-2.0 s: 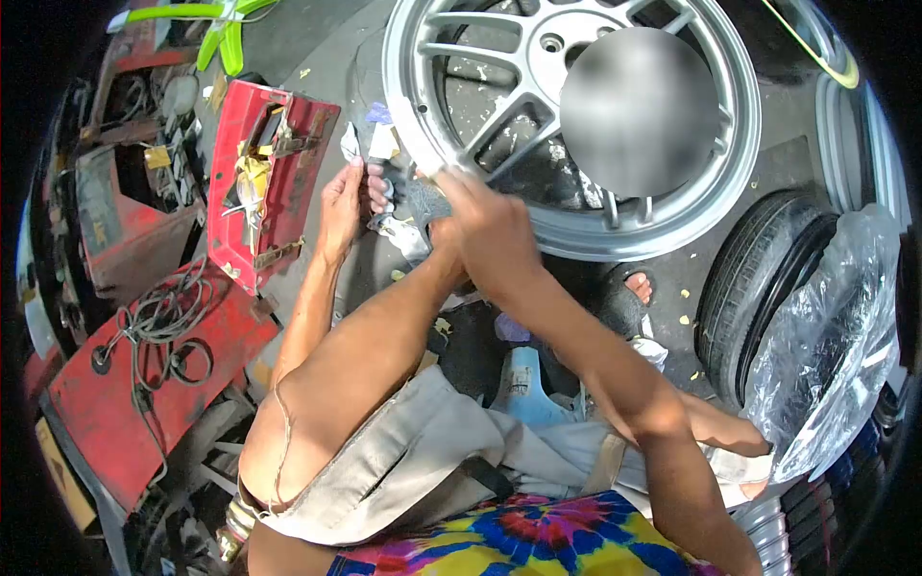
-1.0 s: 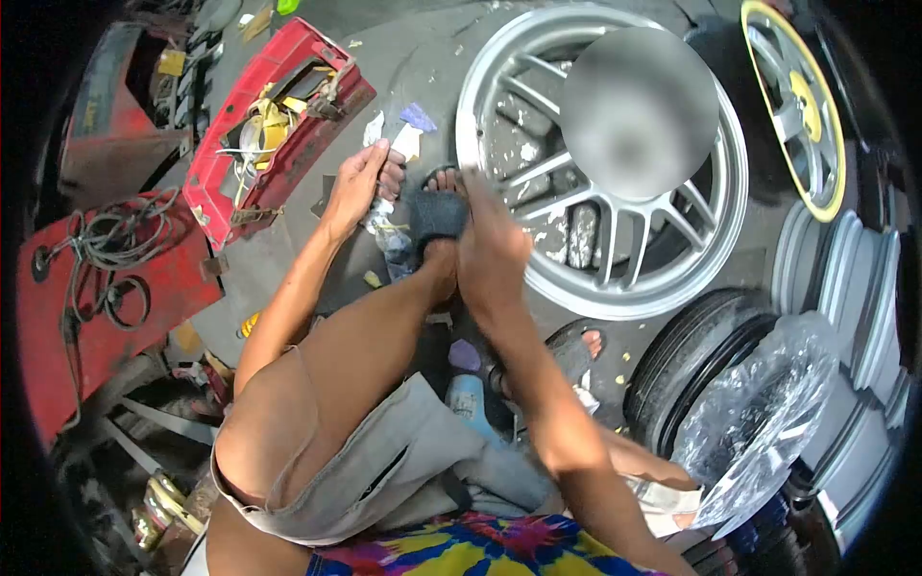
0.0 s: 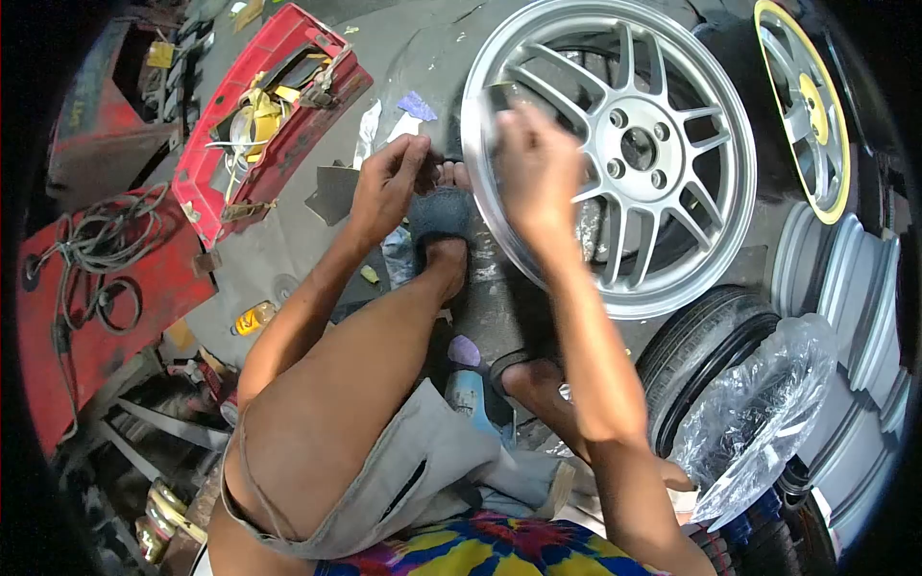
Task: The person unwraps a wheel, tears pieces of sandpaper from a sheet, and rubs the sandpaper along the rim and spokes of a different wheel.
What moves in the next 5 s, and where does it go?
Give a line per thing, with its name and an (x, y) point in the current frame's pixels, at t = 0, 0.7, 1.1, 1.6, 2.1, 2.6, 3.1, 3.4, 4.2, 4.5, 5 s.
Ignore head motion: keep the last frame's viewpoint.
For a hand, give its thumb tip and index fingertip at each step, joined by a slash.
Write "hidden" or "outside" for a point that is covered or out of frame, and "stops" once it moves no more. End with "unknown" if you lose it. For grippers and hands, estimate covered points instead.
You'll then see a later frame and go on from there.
folded black sandpaper with yellow backing: (503, 99) (557, 226) (499, 235) (488, 207) (537, 222) (514, 215) (493, 123) (491, 118) (507, 119) (482, 206) (477, 202)
left hand: (426, 143)/(436, 162) (438, 204)/(499, 188) (422, 160)/(437, 148) (446, 230)/(456, 231) (441, 226)/(451, 229) (440, 220)/(447, 221) (462, 197)/(461, 185) (474, 209)/(467, 193) (459, 193)/(449, 189) stops
right hand: (516, 131)/(522, 113) (555, 241)/(556, 212) (512, 256)/(518, 222) (504, 233)/(511, 199) (523, 237)/(531, 217) (495, 210)/(512, 218) (478, 140)/(501, 138) (469, 129)/(502, 134) (480, 129)/(518, 128) (486, 213)/(481, 184) (472, 195)/(471, 179)

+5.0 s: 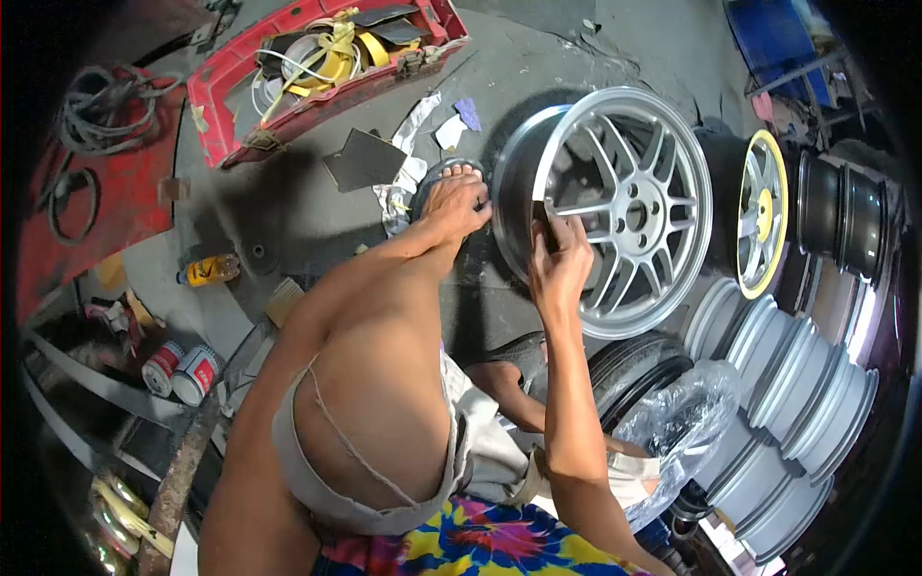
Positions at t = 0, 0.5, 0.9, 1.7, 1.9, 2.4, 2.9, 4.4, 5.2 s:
folded black sandpaper with yellow backing: (545, 223) (559, 164) (562, 155) (549, 205) (576, 221) (543, 217) (558, 189) (632, 245) (599, 239)
left hand: (489, 205)/(478, 194) (490, 209)/(477, 199) (489, 209)/(478, 191) (489, 207)/(480, 190) (489, 210)/(481, 200) (494, 208)/(489, 193) (500, 213)/(492, 192) (515, 219)/(551, 217) (581, 221)/(583, 204)
right hand: (542, 217)/(546, 204) (554, 178)/(556, 167) (558, 157)/(562, 156) (547, 204)/(552, 188) (566, 224)/(567, 216) (546, 240)/(553, 217) (558, 208)/(557, 193) (634, 245)/(633, 239) (600, 252)/(596, 242)

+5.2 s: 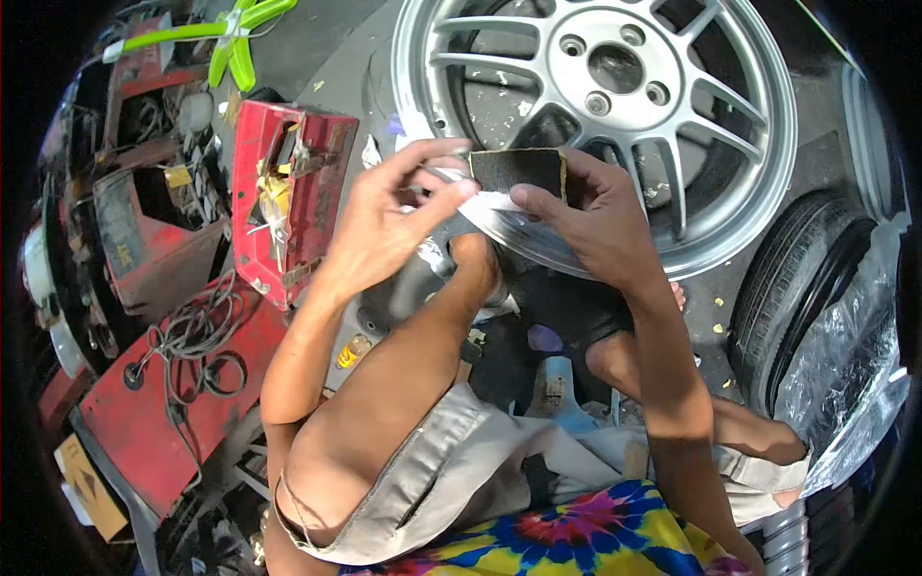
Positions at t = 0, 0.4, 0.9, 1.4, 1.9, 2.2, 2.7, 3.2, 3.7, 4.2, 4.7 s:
folded black sandpaper with yellow backing: (516, 174) (492, 182) (501, 212) (476, 192) (478, 203) (476, 196) (464, 180) (455, 174) (473, 208) (421, 159) (409, 147)
left hand: (454, 188)/(457, 157) (455, 169)/(455, 150) (379, 148)/(377, 138) (461, 193)/(457, 184) (485, 189)/(469, 178) (484, 186)/(470, 181) (478, 183)/(471, 174) (475, 187)/(470, 169) (479, 192)/(470, 172) (486, 180)/(470, 169) (495, 184)/(472, 167)
right hand: (520, 195)/(527, 176) (521, 165)/(499, 187) (498, 248)/(489, 209) (479, 233)/(474, 203) (475, 219)/(466, 198) (470, 214)/(468, 197) (472, 205)/(470, 189) (467, 205)/(460, 189) (474, 226)/(462, 202) (466, 195)/(422, 168) (427, 173)/(410, 144)

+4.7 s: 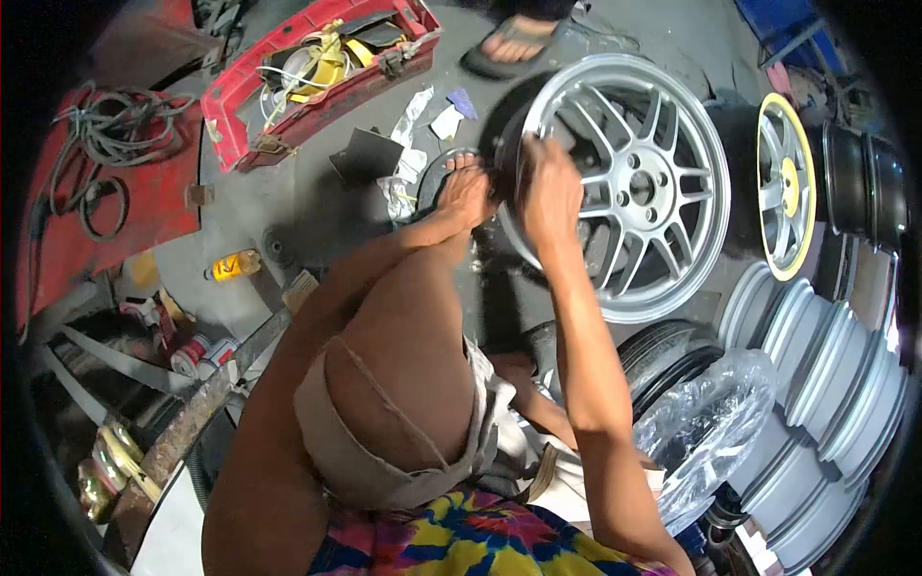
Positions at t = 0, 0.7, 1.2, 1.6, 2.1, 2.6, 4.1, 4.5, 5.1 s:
folded black sandpaper with yellow backing: (536, 137) (538, 123) (595, 116) (578, 215) (560, 210) (552, 215) (583, 120) (593, 191) (565, 192)
left hand: (494, 195)/(485, 171) (498, 190)/(487, 175) (498, 185)/(483, 175) (480, 192)/(480, 174) (482, 191)/(481, 175) (481, 192)/(479, 176) (497, 178)/(486, 175) (529, 187)/(506, 171) (523, 184)/(504, 171)
right hand: (533, 162)/(535, 135) (532, 164)/(532, 131) (587, 141)/(587, 123) (568, 213)/(572, 205) (554, 209)/(564, 201) (538, 215)/(554, 223) (563, 124)/(583, 134) (602, 178)/(591, 182) (569, 196)/(571, 198)

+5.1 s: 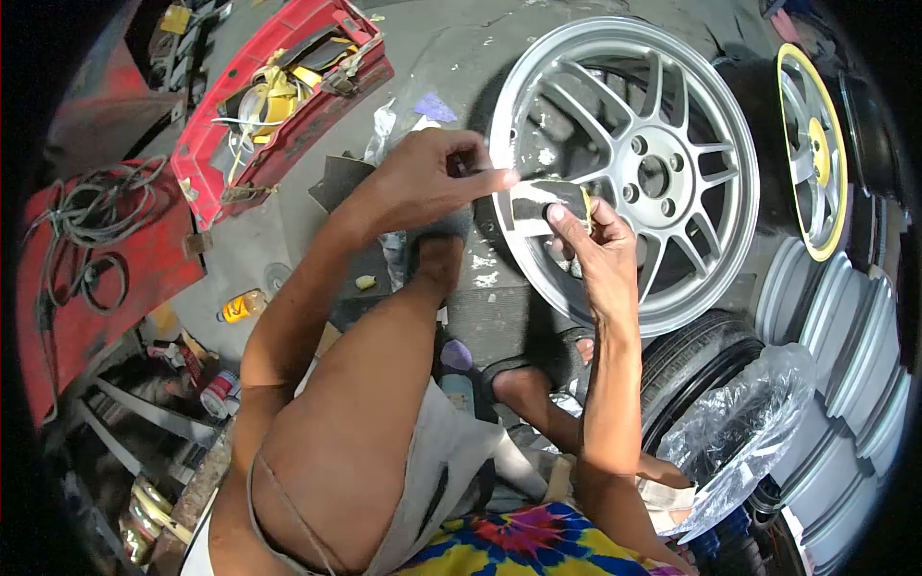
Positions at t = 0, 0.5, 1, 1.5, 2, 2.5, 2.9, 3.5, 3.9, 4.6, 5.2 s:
folded black sandpaper with yellow backing: (549, 206) (549, 205) (525, 182) (513, 153) (508, 124) (504, 152) (504, 155) (503, 127) (504, 176) (500, 164) (502, 95)
left hand: (496, 203)/(476, 188) (515, 198)/(518, 206) (463, 175)/(448, 187) (483, 204)/(473, 190) (486, 202)/(476, 192) (488, 201)/(474, 191) (490, 197)/(476, 186) (489, 207)/(476, 192) stops
right hand: (553, 211)/(559, 211) (545, 226)/(550, 193) (508, 191)/(525, 161) (507, 180)/(513, 151) (499, 156)/(498, 131) (500, 169)/(494, 135) (503, 179)/(495, 148) (505, 166)/(495, 134) (505, 192)/(497, 159) (506, 190)/(497, 152) (509, 134)/(500, 107)

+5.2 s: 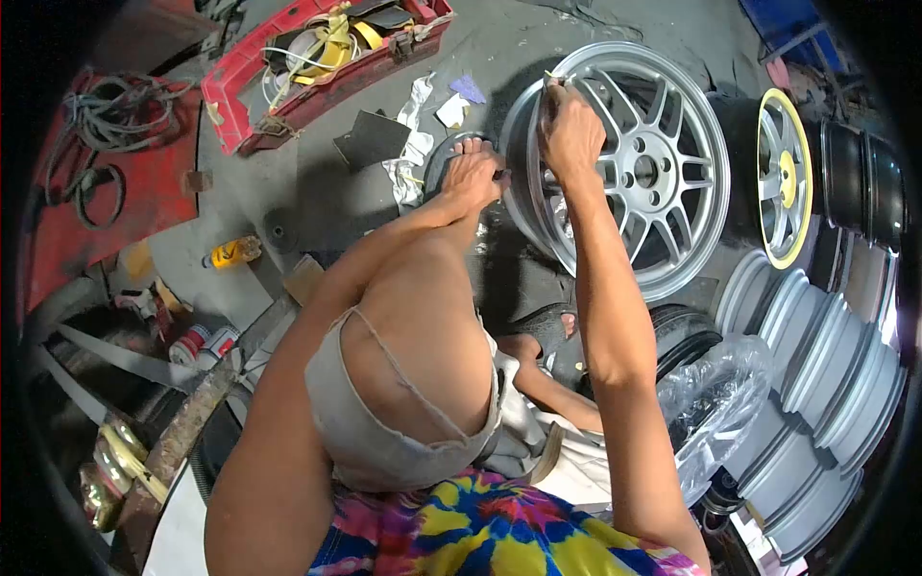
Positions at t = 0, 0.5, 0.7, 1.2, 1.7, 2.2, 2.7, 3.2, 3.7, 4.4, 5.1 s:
folded black sandpaper with yellow backing: (552, 86) (581, 74) (629, 192) (588, 204) (547, 181) (559, 99) (559, 112) (543, 152) (545, 142) (544, 118) hidden
left hand: (506, 180)/(495, 166) (502, 170)/(490, 165) (502, 152)/(500, 151) (521, 134)/(541, 130) (490, 139)/(492, 132) (506, 174)/(505, 162) (508, 174)/(505, 161) (509, 172)/(508, 159) (506, 170)/(503, 159) (505, 175)/(500, 162) (499, 181)/(491, 168)
right hand: (551, 117)/(548, 96) (579, 93)/(581, 88) (616, 183)/(625, 174) (579, 212)/(587, 204) (539, 182)/(551, 176) (539, 120)/(554, 123) (539, 123)/(552, 126) (534, 148)/(547, 151) (540, 147)/(547, 144) (541, 149)/(548, 123) (541, 149)/(550, 123)

